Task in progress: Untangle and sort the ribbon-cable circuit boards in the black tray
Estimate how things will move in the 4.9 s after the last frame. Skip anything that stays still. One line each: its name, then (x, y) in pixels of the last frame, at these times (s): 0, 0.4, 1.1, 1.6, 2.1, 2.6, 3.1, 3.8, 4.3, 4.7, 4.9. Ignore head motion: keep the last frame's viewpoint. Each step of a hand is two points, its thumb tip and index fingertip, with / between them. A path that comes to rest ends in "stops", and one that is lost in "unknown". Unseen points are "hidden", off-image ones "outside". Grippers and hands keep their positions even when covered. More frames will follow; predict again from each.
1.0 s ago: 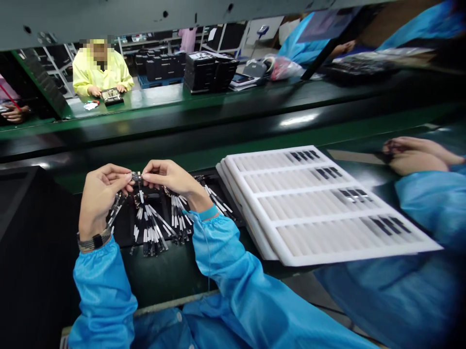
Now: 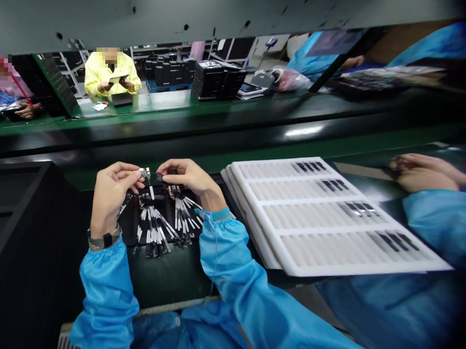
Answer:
small circuit board with black-and-white ribbon cable: (146, 178) (195, 200) hidden hidden hidden hidden hidden hidden hidden hidden hidden
left hand: (146, 172)/(140, 171) (197, 189)/(192, 184) (183, 182)/(177, 182) (176, 179)/(170, 180) (172, 178)/(167, 178) (171, 178)/(166, 179) (171, 178)/(168, 180) (172, 178)/(168, 179) (170, 178)/(166, 179) (162, 175)/(160, 177) (161, 176)/(158, 176)
right hand: (161, 177)/(159, 172) (218, 172)/(217, 168) (221, 178)/(219, 177) (206, 184)/(209, 188) (210, 182)/(215, 186) (209, 177)/(213, 183) (208, 180)/(208, 184) (209, 184)/(205, 179) (213, 189)/(211, 183) (206, 183)/(208, 178) (204, 184)/(203, 174)

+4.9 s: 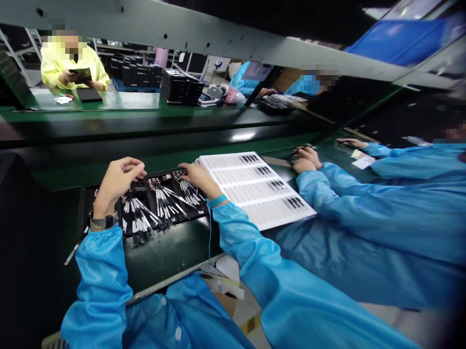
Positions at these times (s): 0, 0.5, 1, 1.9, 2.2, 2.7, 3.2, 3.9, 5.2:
left hand: (147, 165)/(144, 167) (144, 163)/(140, 166) (143, 164)/(138, 166) (147, 165)/(143, 167) (143, 165)/(140, 167) (143, 165)/(140, 167) (142, 165)/(139, 167) (137, 166)/(134, 167) (117, 165)/(114, 166)
right hand: (180, 177)/(178, 167) (191, 188)/(197, 179) (199, 186)/(201, 182) (179, 176)/(176, 170) (190, 170)/(183, 162) (189, 174)/(185, 169) (189, 178)/(185, 171) (188, 179)/(185, 172) (167, 177)/(163, 166)

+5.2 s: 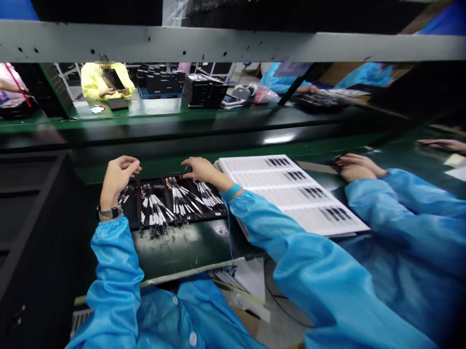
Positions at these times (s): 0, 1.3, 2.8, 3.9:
left hand: (139, 162)/(137, 163) (127, 205)/(121, 203) (129, 212)/(128, 207) (157, 175)/(155, 176)
right hand: (185, 177)/(181, 166) (184, 165)/(183, 154) (166, 170)/(164, 163) (163, 177)/(158, 173)

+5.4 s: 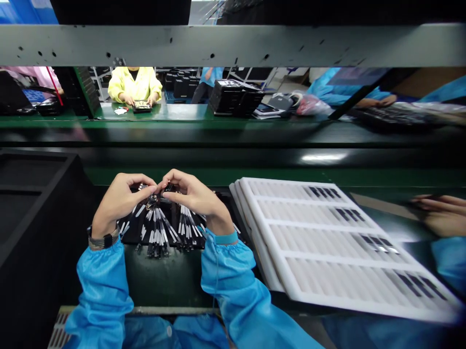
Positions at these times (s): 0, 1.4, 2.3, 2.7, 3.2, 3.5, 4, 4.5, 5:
small circuit board with black-and-white ribbon cable: (157, 195) (154, 188) (150, 189) (150, 189) (149, 188) (148, 189) (151, 190) (153, 193) (155, 199)
left hand: (158, 187)/(159, 192) (157, 183)/(157, 178) (154, 184)/(154, 180) (153, 184)/(154, 181) (152, 187)/(154, 185) (150, 187)/(153, 185) (151, 188)/(154, 187) (153, 187)/(156, 185) (155, 193)/(160, 193)
right hand: (161, 195)/(163, 188) (162, 187)/(161, 190) (162, 187)/(163, 187) (161, 189)/(160, 192) (160, 191)/(167, 188) (165, 193)/(167, 188) (156, 196)/(164, 194) (153, 194)/(159, 196) (154, 199)/(161, 200)

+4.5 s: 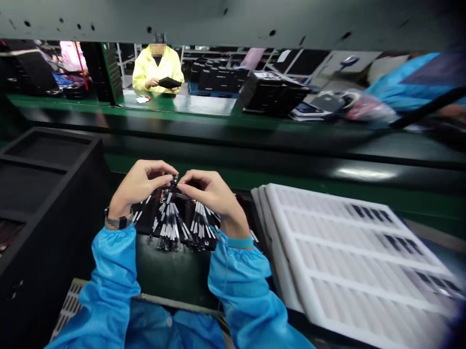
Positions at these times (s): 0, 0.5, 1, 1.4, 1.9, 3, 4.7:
left hand: (175, 179)/(177, 177) (175, 185)/(180, 186) (178, 184)/(178, 182) (180, 186)/(177, 184) (179, 185)/(176, 183) (177, 185)/(173, 182) (176, 178)/(169, 177)
right hand: (174, 186)/(179, 190) (174, 192)/(180, 194) (177, 193)/(181, 192) (176, 193)/(180, 193) (175, 193)/(179, 192) (171, 190)/(177, 189) (183, 169)/(183, 174)

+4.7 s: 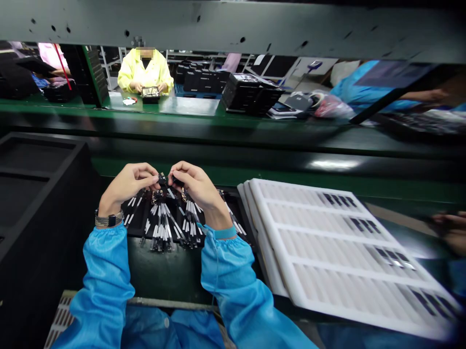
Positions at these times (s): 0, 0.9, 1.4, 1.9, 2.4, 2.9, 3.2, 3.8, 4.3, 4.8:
small circuit board with black-and-white ribbon cable: hidden hidden (134, 192) (132, 186) (153, 184) stops
left hand: (164, 179)/(158, 179) (137, 192)/(137, 186) (135, 191)/(134, 188) (137, 179)/(132, 176) (156, 174)/(153, 174) (158, 174)/(154, 175) (161, 175)/(154, 175) (160, 173)/(154, 174) (159, 172)/(154, 173) (157, 172)/(153, 172)
right hand: (171, 170)/(171, 174) (167, 176)/(170, 183) (167, 177)/(170, 182) (163, 181)/(167, 186) (161, 182)/(162, 186) (162, 180)/(161, 186) (163, 179)/(161, 184) (163, 178)/(160, 184) stops

